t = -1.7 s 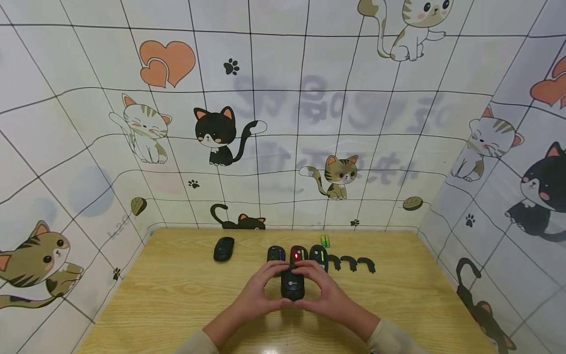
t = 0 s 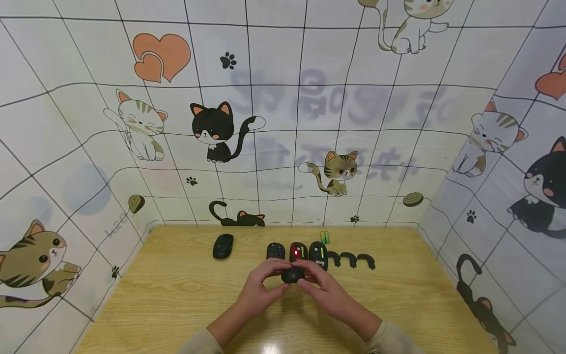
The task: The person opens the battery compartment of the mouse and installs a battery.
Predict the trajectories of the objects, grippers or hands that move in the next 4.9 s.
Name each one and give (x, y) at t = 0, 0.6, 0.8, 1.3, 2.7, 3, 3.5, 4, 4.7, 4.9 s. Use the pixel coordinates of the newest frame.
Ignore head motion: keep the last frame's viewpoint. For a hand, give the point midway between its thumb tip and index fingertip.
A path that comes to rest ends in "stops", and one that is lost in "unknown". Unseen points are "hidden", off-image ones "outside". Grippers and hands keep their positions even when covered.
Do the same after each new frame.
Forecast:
black wireless mouse with logo: (293, 275) (293, 276) (293, 280) (294, 288) stops
black battery cover: hidden hidden hidden (295, 276) (296, 281) (296, 279) (297, 279) (298, 277) (315, 264) (320, 262)
right hand: (299, 272) (299, 272) (300, 272) (298, 277) (300, 280) (300, 278) (302, 278) (305, 276) (318, 263) (324, 260)

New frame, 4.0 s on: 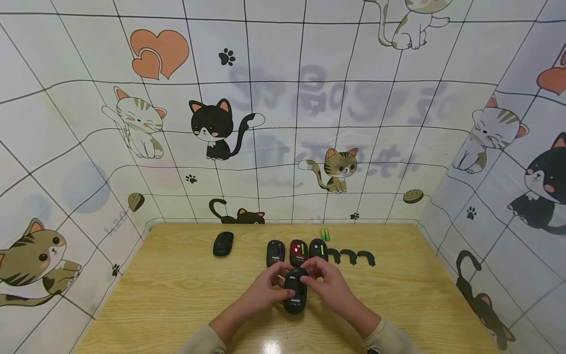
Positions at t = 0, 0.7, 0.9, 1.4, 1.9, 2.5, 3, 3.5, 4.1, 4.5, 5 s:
black battery cover: (298, 274) (315, 262) (321, 259) (338, 256) (361, 252) (380, 251) (384, 254) stops
right hand: (305, 273) (318, 261) (324, 258) (343, 254) (364, 248) (384, 249) (387, 251) stops

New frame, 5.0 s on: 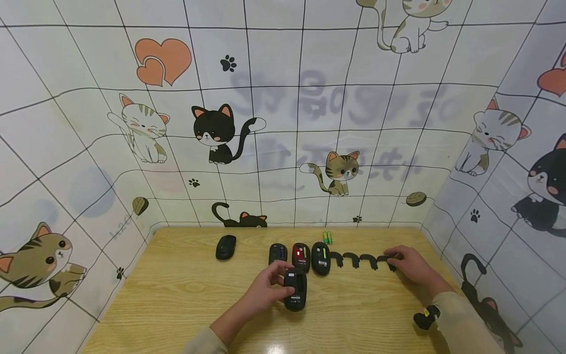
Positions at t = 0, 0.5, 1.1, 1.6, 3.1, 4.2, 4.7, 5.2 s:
green and yellow battery: (330, 238) (330, 238) (330, 238) (330, 238) (328, 238) (334, 235) (327, 240) (319, 248)
right hand: (390, 257) (389, 255) (375, 246) (351, 237) (333, 235) (337, 231) (331, 236) (323, 245)

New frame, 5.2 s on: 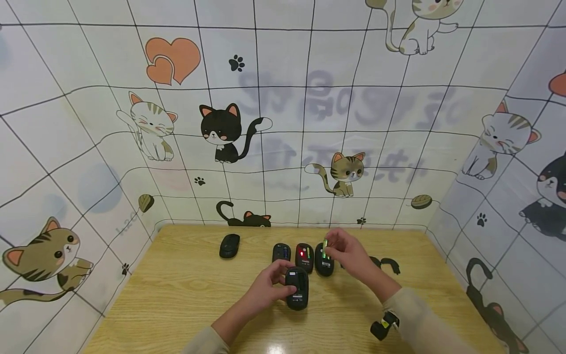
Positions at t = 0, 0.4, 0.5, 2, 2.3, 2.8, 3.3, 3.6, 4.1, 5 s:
green and yellow battery: (325, 249) (317, 256) (316, 257) (303, 276) (303, 278) (303, 278) (303, 278) (304, 277) (304, 277) (301, 273)
right hand: (328, 245) (320, 252) (319, 253) (305, 271) (305, 273) (305, 273) (305, 274) (305, 270) (305, 270) (300, 279)

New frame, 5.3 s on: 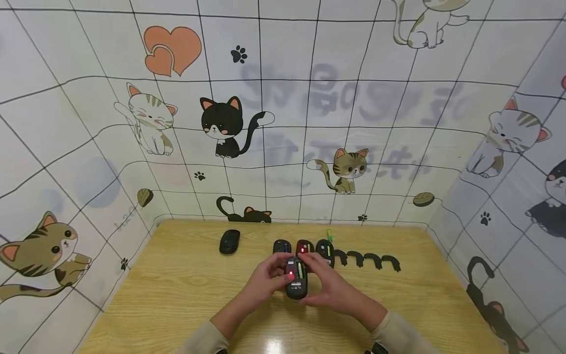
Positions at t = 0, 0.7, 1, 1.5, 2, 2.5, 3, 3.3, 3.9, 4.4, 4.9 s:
black wireless mouse with logo: (296, 278) (292, 272) (286, 269) (270, 261) (261, 253) (259, 251) (260, 253) (259, 254) (260, 255) (261, 254) (259, 259)
green and yellow battery: (300, 270) (298, 264) (291, 262) (275, 254) (266, 247) (265, 245) (266, 247) (264, 248) (266, 248) (266, 248) hidden
left hand: (297, 267) (293, 273) (287, 270) (272, 262) (263, 254) (262, 251) (263, 254) (262, 255) (263, 255) (261, 253) (242, 239)
right hand: (301, 278) (298, 271) (291, 270) (276, 262) (267, 253) (266, 251) (266, 253) (265, 254) (266, 256) (265, 252) (253, 241)

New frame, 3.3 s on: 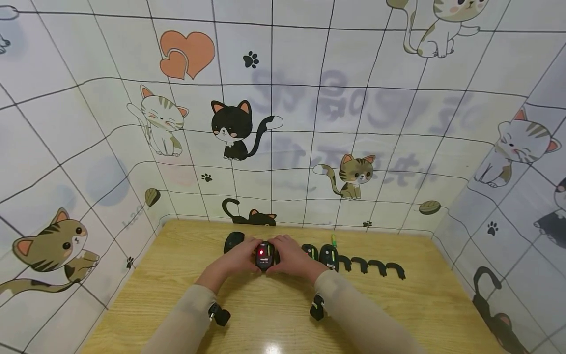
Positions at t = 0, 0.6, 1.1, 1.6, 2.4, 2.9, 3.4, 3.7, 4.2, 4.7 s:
plain black wireless mouse: (233, 242) (233, 242) (233, 242) (233, 242) (234, 244) (235, 244) (233, 242) (235, 243) (246, 247) (263, 252)
left hand: (267, 258) (267, 258) (266, 256) (247, 241) (236, 243) (237, 247) (237, 245) (238, 245) (248, 249) (265, 253)
right hand: (270, 257) (270, 259) (269, 255) (257, 243) (240, 241) (239, 246) (237, 246) (239, 245) (251, 248) (267, 252)

